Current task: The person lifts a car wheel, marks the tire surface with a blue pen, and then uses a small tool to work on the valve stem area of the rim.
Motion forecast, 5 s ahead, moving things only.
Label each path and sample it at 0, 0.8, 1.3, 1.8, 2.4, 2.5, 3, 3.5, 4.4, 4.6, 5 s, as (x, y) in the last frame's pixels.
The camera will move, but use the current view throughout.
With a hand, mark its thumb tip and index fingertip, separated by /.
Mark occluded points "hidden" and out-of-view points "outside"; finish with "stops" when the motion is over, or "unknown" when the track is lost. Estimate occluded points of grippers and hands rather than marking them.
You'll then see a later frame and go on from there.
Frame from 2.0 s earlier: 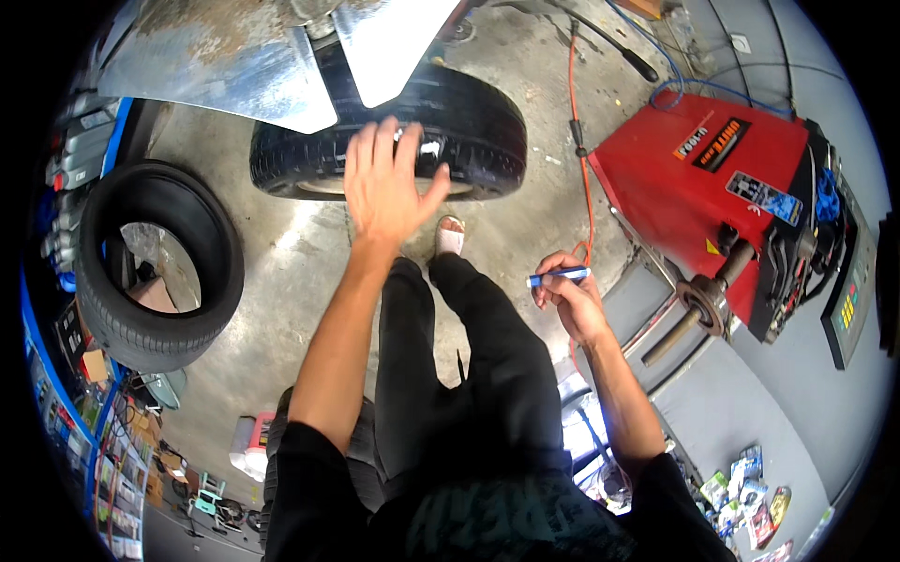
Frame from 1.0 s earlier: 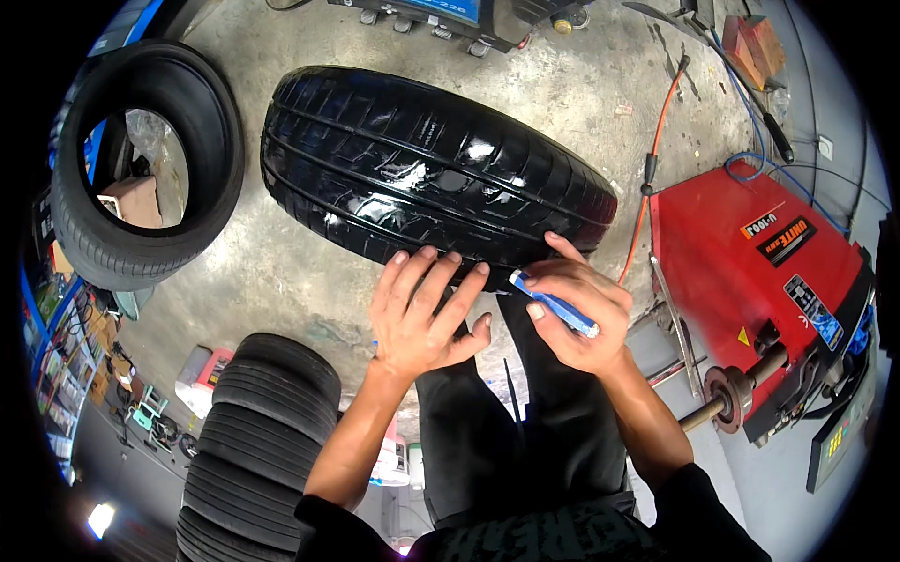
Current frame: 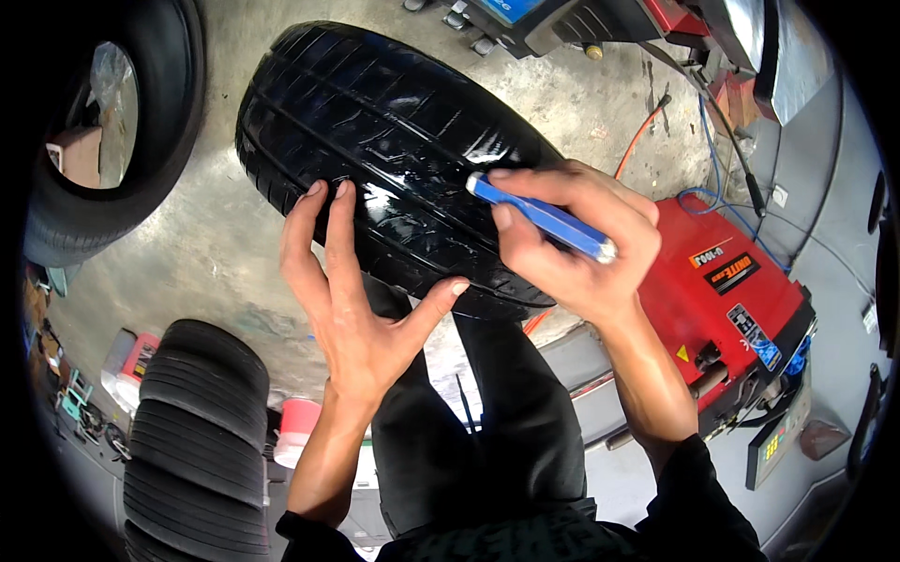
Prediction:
car wheel with black tire and silver rim: (401, 166) (396, 164) (391, 164) (403, 174) (400, 183) (403, 182) (414, 162) (420, 164) (408, 173) (408, 174) (415, 176)
blue tire marking pen: (541, 218) (501, 263) (519, 221) (476, 144) (514, 189) (530, 197) (491, 315) (490, 277) (531, 165) (519, 203) (564, 180)
left hand: (458, 280)/(341, 185) (456, 289)/(346, 197) (466, 286)/(358, 193) (461, 287)/(346, 192) (458, 298)/(342, 201) (455, 296)/(339, 201) (447, 279)/(351, 191) (450, 285)/(354, 204) (464, 307)/(348, 209) (465, 314)/(355, 220) (477, 312)/(376, 223)
right hand: (507, 209)/(505, 173) (471, 251)/(463, 226) (483, 226)/(472, 200) (459, 192)/(444, 173) (500, 223)/(479, 211) (519, 226)/(498, 220) (461, 295)/(458, 270) (480, 237)/(477, 212) (495, 155)/(486, 130) (490, 196)/(474, 169) (526, 173)/(522, 146)

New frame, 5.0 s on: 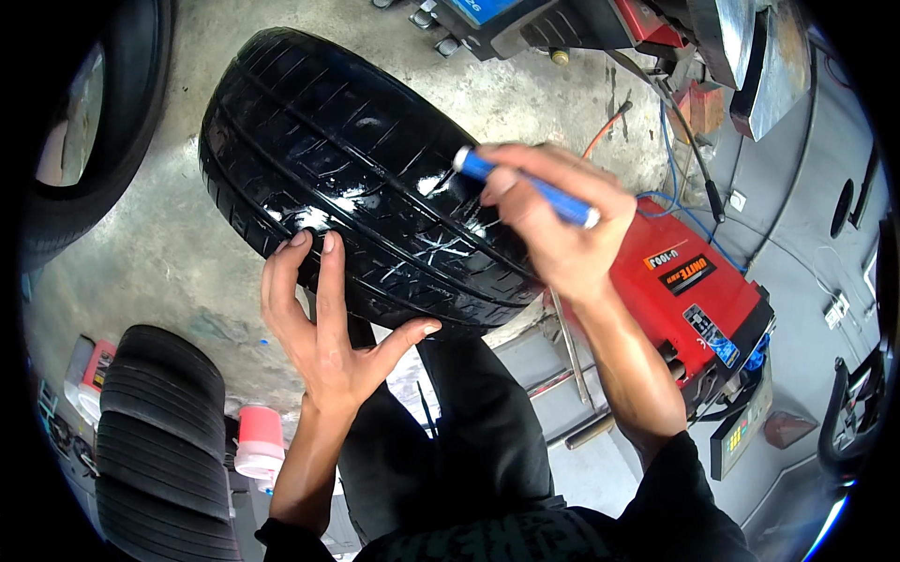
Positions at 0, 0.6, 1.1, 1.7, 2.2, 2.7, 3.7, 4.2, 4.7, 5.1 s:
car wheel with black tire and silver rim: (371, 180) (368, 181) (368, 181) (371, 188) (378, 200) (370, 189) (385, 166) (406, 177) (403, 186) (396, 190)
blue tire marking pen: (526, 188) (491, 221) (484, 284) (522, 274) (384, 141) (451, 184) (418, 334) (394, 316) (377, 353) (559, 287)
left hand: (432, 320)/(330, 230) (425, 319)/(316, 223) (426, 319)/(318, 219) (423, 327)/(310, 219) (425, 322)/(315, 220) (426, 321)/(317, 215) (395, 300)/(309, 210) (355, 288)/(311, 217) (340, 291)/(294, 221) (388, 333)/(295, 221)
right hand: (487, 180)/(485, 152) (461, 234)/(444, 209) (467, 281)/(442, 267) (487, 275)/(474, 255) (379, 193)/(355, 166) (446, 228)/(417, 205) (394, 314)/(401, 276) (388, 283)/(404, 249) (364, 321)/(376, 291) (543, 265)/(559, 251)

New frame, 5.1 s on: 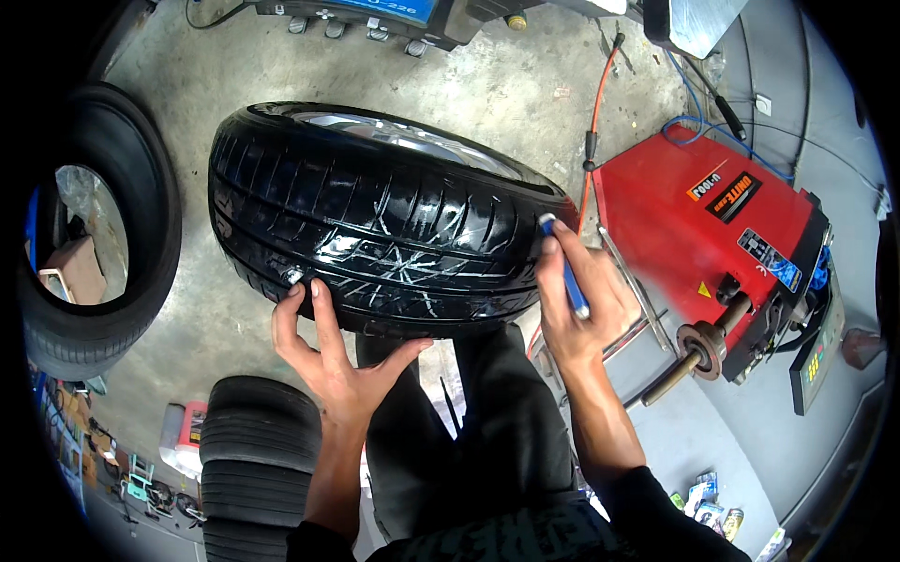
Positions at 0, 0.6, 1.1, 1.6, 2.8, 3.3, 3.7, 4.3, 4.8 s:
car wheel with black tire and silver rim: (392, 219) (389, 220) (375, 215) (374, 218) (370, 222) (418, 249) (370, 247) (243, 225) (287, 254)
blue tire marking pen: (565, 268) (605, 257) (452, 331) (461, 318) (510, 363) (607, 419) (561, 340) hidden hidden
left hand: (426, 341)/(311, 279) (428, 338)/(317, 279) (426, 331)/(320, 272) (425, 327)/(324, 270) (420, 333)/(320, 273) (446, 330)/(336, 269) (417, 324)/(292, 264) (398, 307)/(280, 244) (356, 313)/(236, 242)
right hand: (545, 250)/(555, 233) (588, 232)/(596, 217) (428, 326)/(419, 304) (433, 309)/(423, 290) (481, 353)/(482, 328) (591, 418)/(598, 407) (580, 332)/(563, 323) unknown

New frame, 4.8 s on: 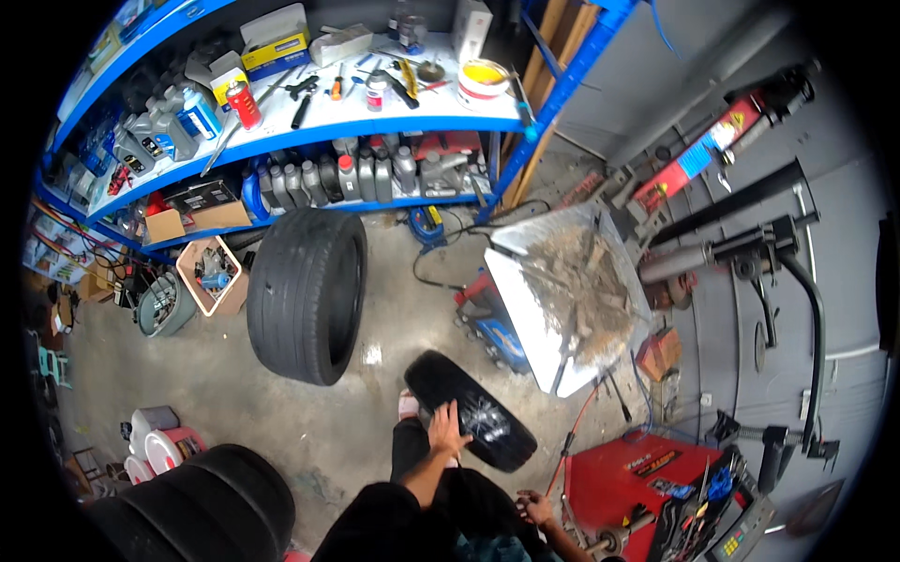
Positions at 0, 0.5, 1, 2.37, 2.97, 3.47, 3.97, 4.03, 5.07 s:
car wheel with black tire and silver rim: (471, 409) (506, 417) (506, 417) (525, 410) (522, 426) (479, 462) (436, 465) (432, 459) (436, 446)
left hand: (472, 436)/(453, 398) (444, 472)/(436, 449) (389, 469)/(378, 455) (486, 343)/(486, 338) (492, 406)/(504, 395) (402, 467)/(404, 471) (371, 450)/(381, 459) (373, 442)/(381, 450) (350, 415)/(347, 425)
right hand: (520, 496)/(517, 493) (531, 507)/(525, 504) (506, 478)/(502, 476) (487, 417)/(487, 418) (515, 456)/(502, 445) (480, 523)/(468, 503) (387, 516)/(390, 503) (377, 507)/(383, 495) (378, 507)/(372, 502)

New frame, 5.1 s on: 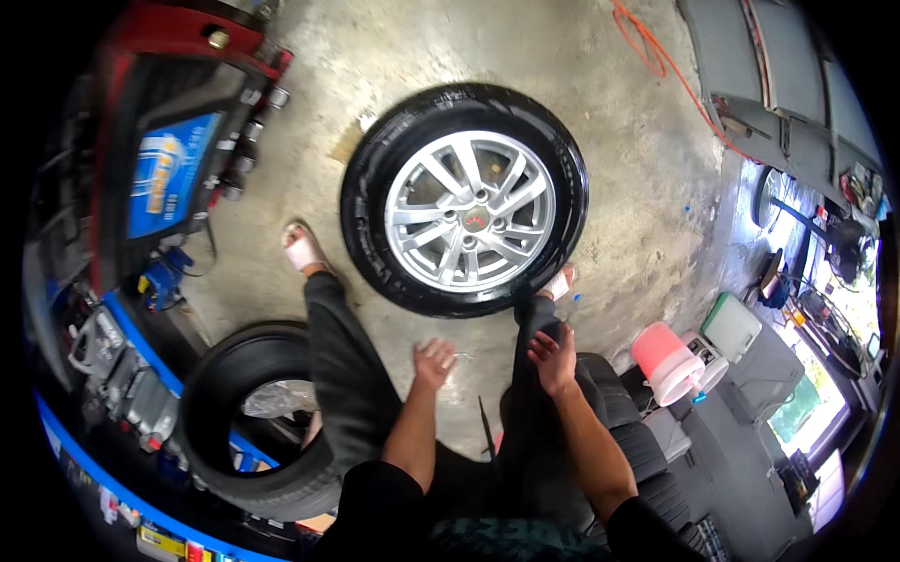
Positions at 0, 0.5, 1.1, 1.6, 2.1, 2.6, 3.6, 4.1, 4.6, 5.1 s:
small red-handled valve tool: hidden hidden hidden hidden hidden outside (458, 176) (452, 172) stops
left hand: (418, 341)/(437, 336) (270, 345)/(288, 335) (307, 520)/(298, 491) (85, 473)/(84, 467) (76, 443)/(80, 444) outside/(213, 561) (494, 347)/(496, 334) (458, 338)/(458, 331) (455, 314)/(454, 307) (457, 310)/(455, 301)
right hand: (570, 329)/(563, 323) (541, 455)/(560, 432) outside outside (355, 551)/(368, 529) outside (461, 172)/(464, 166) (455, 166)/(457, 159) stops

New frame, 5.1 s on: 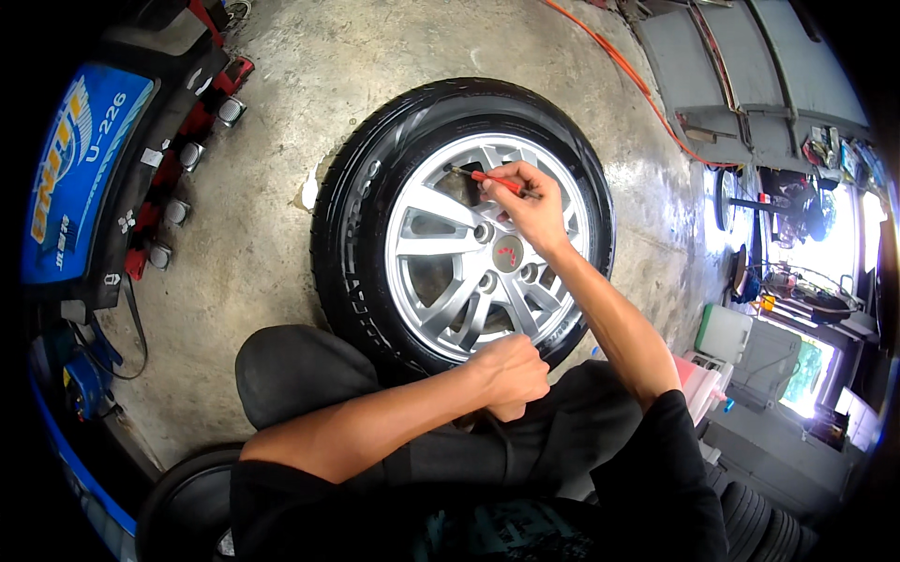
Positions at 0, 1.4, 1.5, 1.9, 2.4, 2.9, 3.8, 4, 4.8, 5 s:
small red-handled valve tool: (498, 181) (488, 188) (485, 184) (481, 179) (471, 178) (467, 179) (472, 183) stops
left hand: (511, 398)/(504, 386) (510, 386)/(504, 369) (509, 385)/(506, 369) (511, 385)/(507, 367) (511, 378)/(509, 362) (511, 325)/(500, 313) (436, 168)/(437, 167) stops
right hand: (489, 185)/(487, 179) (481, 192)/(472, 179) (479, 189)/(472, 175) (486, 182)/(492, 172) (478, 175)/(493, 180) (479, 176)/(495, 180) (478, 177)/(470, 145) (485, 177)/(476, 144) (482, 181)/(480, 157) (481, 179)/(481, 164)

